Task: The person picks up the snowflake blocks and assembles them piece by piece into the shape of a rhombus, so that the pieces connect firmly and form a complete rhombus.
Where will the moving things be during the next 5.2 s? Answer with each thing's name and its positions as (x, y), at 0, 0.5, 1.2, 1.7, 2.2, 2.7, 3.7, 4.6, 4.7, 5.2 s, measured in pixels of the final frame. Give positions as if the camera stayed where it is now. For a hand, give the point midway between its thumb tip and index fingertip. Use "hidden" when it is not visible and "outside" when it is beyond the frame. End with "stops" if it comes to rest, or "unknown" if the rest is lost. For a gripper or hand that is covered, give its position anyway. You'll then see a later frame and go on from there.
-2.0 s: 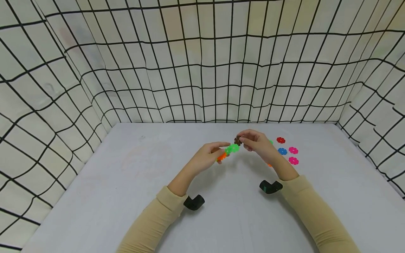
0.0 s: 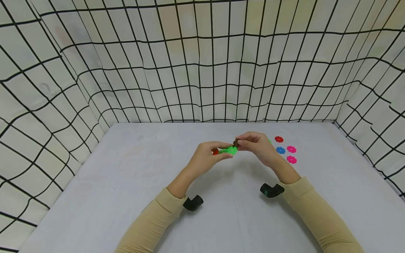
yellow snowflake block: hidden hidden hidden (253, 144) (253, 144) (253, 143) (254, 143) (244, 138) (244, 138) (241, 140)
right hand: (230, 141) (229, 142) (230, 138) (242, 133) (243, 139) (244, 142) (244, 143) (236, 135) (235, 134) (232, 137)

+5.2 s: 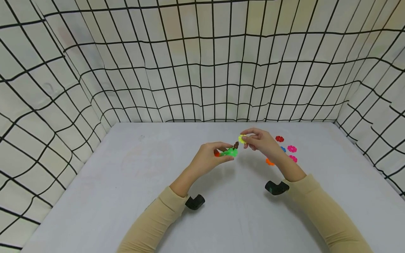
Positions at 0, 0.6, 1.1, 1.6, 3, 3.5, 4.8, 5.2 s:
green and orange snowflake block chain: (222, 154) (222, 153) (223, 153) (223, 153) (222, 154) (222, 163) (223, 157) (223, 156)
magenta snowflake block: (268, 154) (268, 154) (268, 154) (268, 154) (268, 154) (268, 152) (249, 135) (247, 138)
right hand: (233, 137) (231, 137) (231, 137) (230, 138) (260, 154) (260, 153) (242, 132) (239, 135)

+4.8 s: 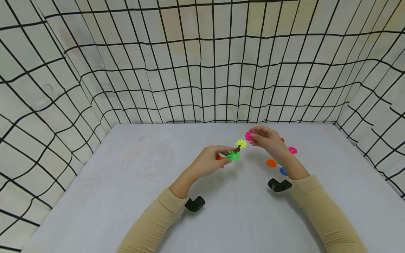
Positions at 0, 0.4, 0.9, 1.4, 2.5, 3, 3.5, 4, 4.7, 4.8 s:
green and orange snowflake block chain: (223, 158) (223, 158) (222, 157) (221, 155) (220, 158) (218, 160) (222, 157) (223, 149) (221, 143) (221, 142)
brown snowflake block: (238, 149) (237, 150) (234, 150) (234, 148) (235, 150) (237, 149) (242, 148) (243, 145) (239, 133) (239, 133)
yellow snowflake block: (242, 144) (241, 145) (240, 147) (240, 145) (240, 146) (243, 146) (247, 143) (249, 142) (243, 128) (242, 128)
magenta snowflake block: (249, 136) (247, 139) (245, 141) (247, 141) (246, 142) (248, 141) (252, 139) (255, 138) (247, 124) (247, 123)
left hand: (226, 155) (226, 155) (228, 156) (226, 154) (226, 155) (213, 153) (214, 151) (211, 144) (207, 140) (206, 140)
right hand: (242, 133) (239, 136) (237, 139) (239, 139) (238, 140) (241, 140) (245, 138) (247, 138) (258, 155) (259, 158)

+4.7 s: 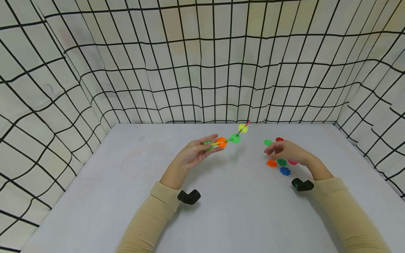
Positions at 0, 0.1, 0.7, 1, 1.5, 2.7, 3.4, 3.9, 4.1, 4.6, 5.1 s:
green and orange snowflake block chain: (221, 143) (222, 142) (225, 141) (226, 141) (224, 139) (227, 145) (228, 147) stops
brown snowflake block: (239, 133) (239, 133) (244, 134) (245, 134) (244, 133) hidden hidden hidden hidden hidden (249, 147)
yellow snowflake block: (243, 129) (242, 128) (249, 129) (250, 129) (249, 129) hidden hidden hidden hidden hidden (255, 145)
magenta snowflake block: (247, 124) (247, 123) (254, 125) (256, 125) (255, 126) hidden hidden hidden hidden hidden hidden
orange snowflake block: (272, 164) (272, 164) (272, 162) (271, 158) (257, 142) (222, 136) (222, 139) stops
right hand: (258, 155) (259, 159) (263, 162) (264, 156) (251, 142) (216, 136) (217, 139) (217, 142) (216, 143) (217, 141) (233, 131)

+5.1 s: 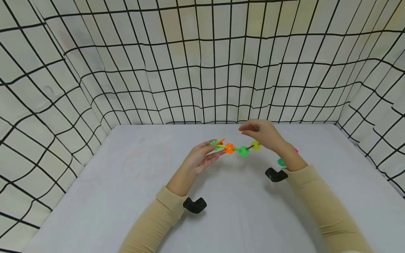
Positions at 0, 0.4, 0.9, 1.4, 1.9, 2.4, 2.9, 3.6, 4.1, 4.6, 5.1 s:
brown snowflake block: (249, 148) (248, 142) (245, 136) (244, 137) (245, 138) (244, 137) (244, 137) hidden hidden hidden hidden
yellow snowflake block: (256, 145) (254, 138) (248, 132) (248, 132) (249, 133) (248, 133) (247, 132) hidden hidden hidden hidden
magenta snowflake block: hidden (259, 134) (253, 127) (252, 127) (253, 128) (252, 128) (252, 128) hidden hidden hidden (258, 132)
light green snowflake block: (269, 143) (269, 143) (269, 143) (268, 142) (269, 142) (271, 134) (266, 128) (237, 130) (227, 137) stops
right hand: (233, 132) (254, 125) (260, 139) (261, 143) (262, 140) (265, 133) (260, 125) (230, 128) (219, 133) stops

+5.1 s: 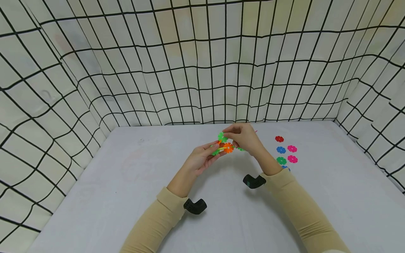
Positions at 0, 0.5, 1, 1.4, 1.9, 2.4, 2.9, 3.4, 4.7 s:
green and orange snowflake block chain: (228, 148) (229, 148) (227, 151) (228, 150) (223, 149) (219, 149) stops
magenta snowflake block: (256, 131) (255, 131) (248, 126) (245, 126) (243, 126) (242, 127) stops
orange snowflake block: (220, 143) (221, 145) (218, 149) (217, 149) (213, 148) (209, 148) stops
light green snowflake block: (223, 137) (222, 139) (219, 143) (219, 142) (214, 141) (211, 141) stops
red snowflake block: (279, 139) (279, 139) (279, 139) (279, 139) (279, 139) (279, 139) (279, 139) (278, 139) (274, 126)
left hand: (212, 144) (212, 145) (212, 144) (211, 145) (207, 142) (202, 142) stops
right hand: (216, 134) (214, 136) (210, 140) (216, 133) (240, 127) (263, 125) (272, 136) (272, 139) (267, 123)

